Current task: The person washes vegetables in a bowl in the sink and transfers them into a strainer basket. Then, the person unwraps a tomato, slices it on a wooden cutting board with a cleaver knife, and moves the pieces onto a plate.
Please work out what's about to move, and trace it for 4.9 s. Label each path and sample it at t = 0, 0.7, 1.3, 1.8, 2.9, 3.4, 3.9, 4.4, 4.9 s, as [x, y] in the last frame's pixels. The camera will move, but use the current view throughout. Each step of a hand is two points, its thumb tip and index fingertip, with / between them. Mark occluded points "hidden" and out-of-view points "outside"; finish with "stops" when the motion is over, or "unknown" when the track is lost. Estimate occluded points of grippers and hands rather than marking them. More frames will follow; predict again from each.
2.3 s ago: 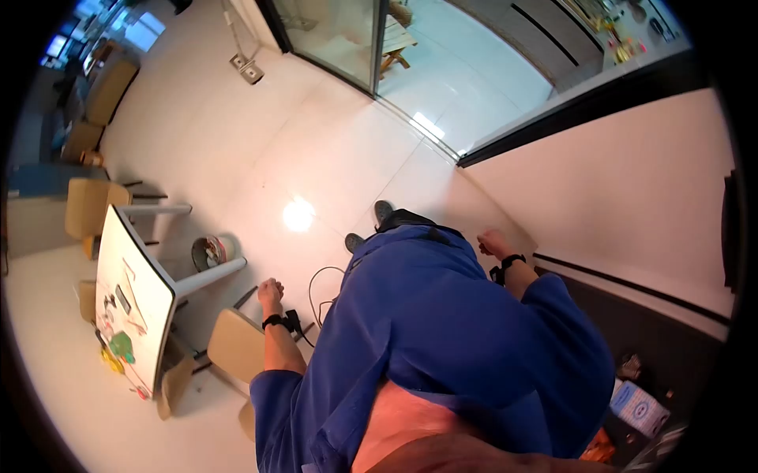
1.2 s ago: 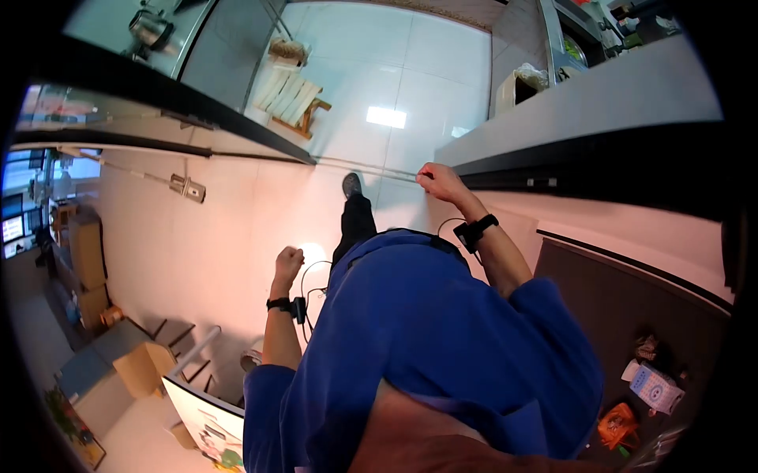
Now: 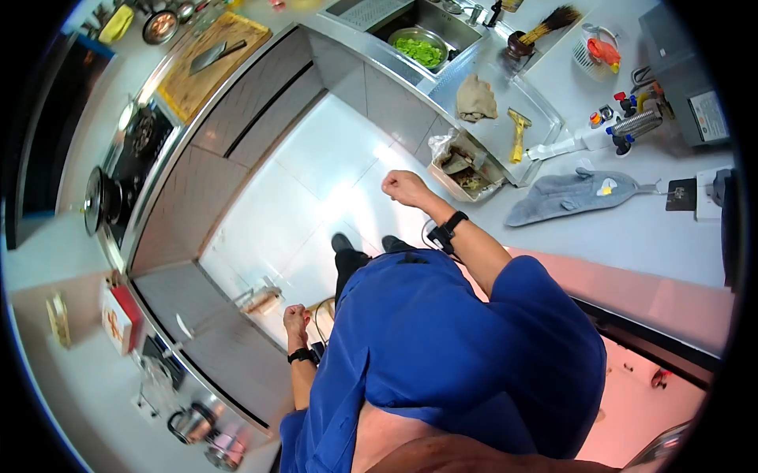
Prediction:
left hand: [297, 301]/[301, 305] [272, 159]/[274, 164] [320, 54]/[320, 61] [383, 23]/[386, 26] unknown
right hand: [384, 186]/[386, 187] [412, 124]/[414, 122] [415, 34]/[415, 39] outside unknown

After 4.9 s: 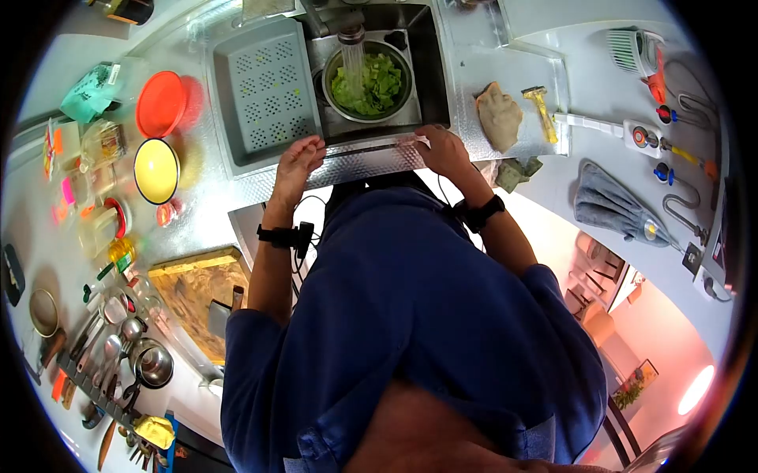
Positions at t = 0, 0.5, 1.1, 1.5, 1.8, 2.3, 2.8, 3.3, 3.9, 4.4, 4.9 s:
left hand: [311, 144]/[318, 138] [310, 150]/[317, 144] [317, 144]/[323, 140] [318, 146]/[323, 142] [317, 146]/[321, 143] [348, 111]/[347, 110] [352, 102]/[339, 105] [350, 101]/[342, 109] [353, 96]/[347, 101] [346, 89]/[348, 95] [335, 84]/[344, 90]
right hand: [410, 141]/[420, 134] [409, 148]/[418, 142] [403, 135]/[406, 132] [457, 85]/[458, 84] [442, 76]/[442, 71] [389, 83]/[389, 79] [367, 92]/[380, 79] [374, 97]/[372, 79] [378, 81]/[373, 64] [367, 95]/[372, 76] [373, 94]/[372, 82]

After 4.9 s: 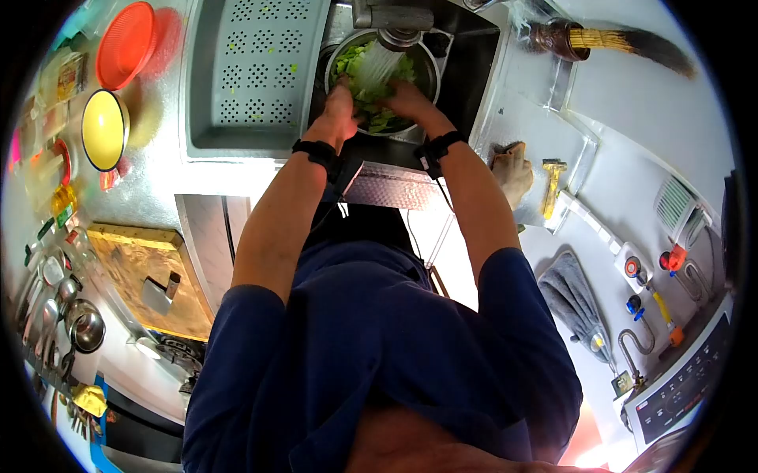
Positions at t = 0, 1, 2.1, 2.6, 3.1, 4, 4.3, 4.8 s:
left hand: [344, 74]/[351, 81] [327, 67]/[338, 74] [332, 69]/[340, 77] [333, 72]/[344, 78] [334, 75]/[342, 84] [329, 77]/[337, 82] [338, 73]/[350, 75] [362, 68]/[356, 71]
right hand: [384, 99]/[388, 83] [379, 94]/[377, 74] [385, 102]/[385, 83] [380, 107]/[375, 99] [401, 94]/[401, 84] outside [404, 47]/[410, 35] [369, 73]/[380, 64]

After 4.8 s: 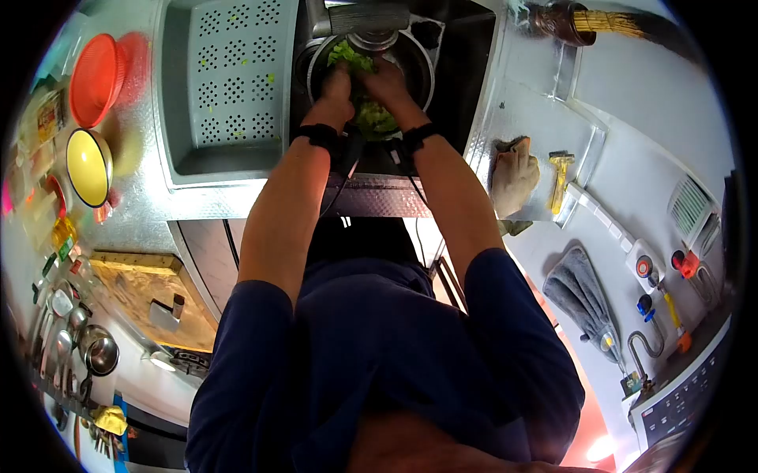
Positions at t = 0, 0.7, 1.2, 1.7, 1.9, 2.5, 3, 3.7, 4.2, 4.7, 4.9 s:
red plastic strainer basket: [97, 80] [97, 80] [97, 80] [97, 80] [97, 80] [97, 80] [97, 80] [94, 81] [77, 83] [105, 56] [54, 86]
left hand: [347, 67]/[342, 71] [348, 74]/[356, 80] [343, 75]/[344, 84] [347, 100]/[345, 97] [355, 96]/[356, 93] [361, 108]/[359, 110] [341, 94]/[343, 87] [111, 88]/[115, 81] [93, 85]/[89, 86] [96, 73]/[98, 74] [71, 94]/[70, 97]
right hand: [354, 73]/[367, 61] [365, 95]/[386, 81] [383, 85]/[381, 58] [366, 80]/[363, 62] [381, 94]/[377, 83] [391, 95]/[396, 95] [402, 115]/[401, 102] [426, 175]/[430, 164] [411, 194]/[417, 184] [415, 207]/[424, 195] [416, 213]/[427, 201]

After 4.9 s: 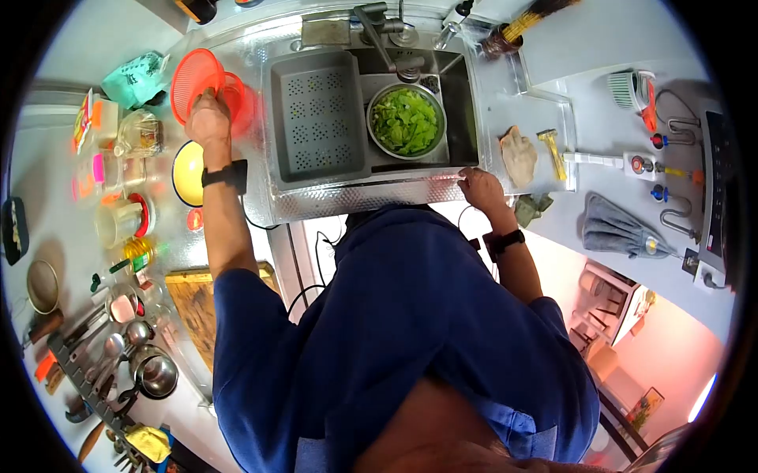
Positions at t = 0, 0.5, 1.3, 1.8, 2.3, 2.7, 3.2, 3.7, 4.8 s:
red plastic strainer basket: [197, 86] [201, 80] [312, 117] [350, 112] [343, 113] [335, 144] [322, 198] [338, 218] [345, 212]
red plastic strainer basket: hidden [225, 89] [219, 106] stops
left hand: [223, 90]/[217, 96] [227, 88]/[219, 96] [292, 127]/[298, 126] [324, 160]/[326, 152] [320, 184]/[289, 164] [306, 170]/[302, 153] [307, 221]/[304, 211] [328, 238]/[324, 230] [329, 231]/[328, 225]
right hand: [461, 182]/[465, 174] [461, 187]/[465, 180] [462, 185]/[464, 176] [408, 122]/[399, 119] [394, 131]/[400, 125] [414, 136]/[409, 141] [431, 135]/[430, 135] [412, 131]/[401, 127] [403, 129]/[391, 123]

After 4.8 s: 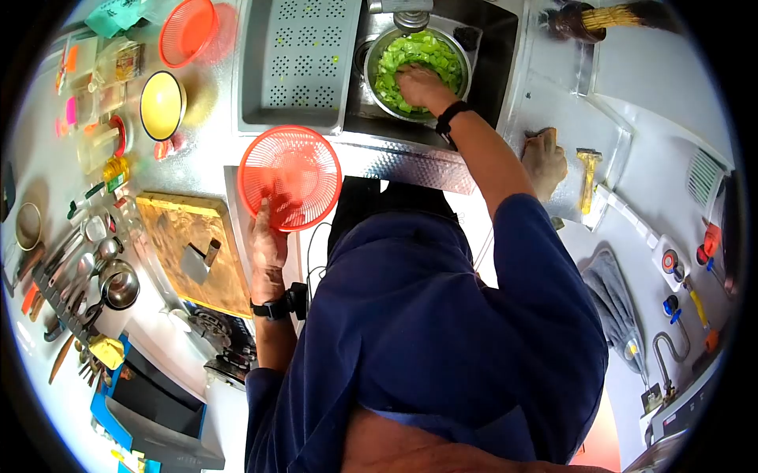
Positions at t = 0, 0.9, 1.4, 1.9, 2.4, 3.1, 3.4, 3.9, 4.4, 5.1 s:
round steel bowl: [417, 73] [417, 73] [415, 72] [427, 76] [423, 120] [312, 105] [303, 86] [302, 94] [284, 97] [233, 101]
chopped green leafy vegetables: [416, 72] [414, 72] [412, 71] [424, 72] [435, 105] [349, 84] [338, 66] [331, 76] [311, 70] [292, 66]
red plastic strainer basket: [290, 177] [274, 173] [279, 171] [283, 134] [299, 91] [297, 58] [286, 66] stops
left hand: [262, 200]/[271, 187] [254, 198]/[261, 186] [262, 200]/[268, 185] [259, 164]/[261, 147] [273, 114]/[274, 97] [283, 78]/[291, 74] [262, 82]/[269, 84] [269, 91]/[265, 80] [285, 86]/[282, 83] [299, 68]/[317, 73]
right hand: [408, 83]/[397, 72] [457, 94]/[457, 97] [442, 97]/[443, 94] [456, 104]/[456, 103] [475, 148]/[476, 143] [397, 119]/[403, 111] [385, 94]/[394, 87] [387, 87]/[393, 87] [362, 71]/[377, 81] [247, 44]/[291, 33]

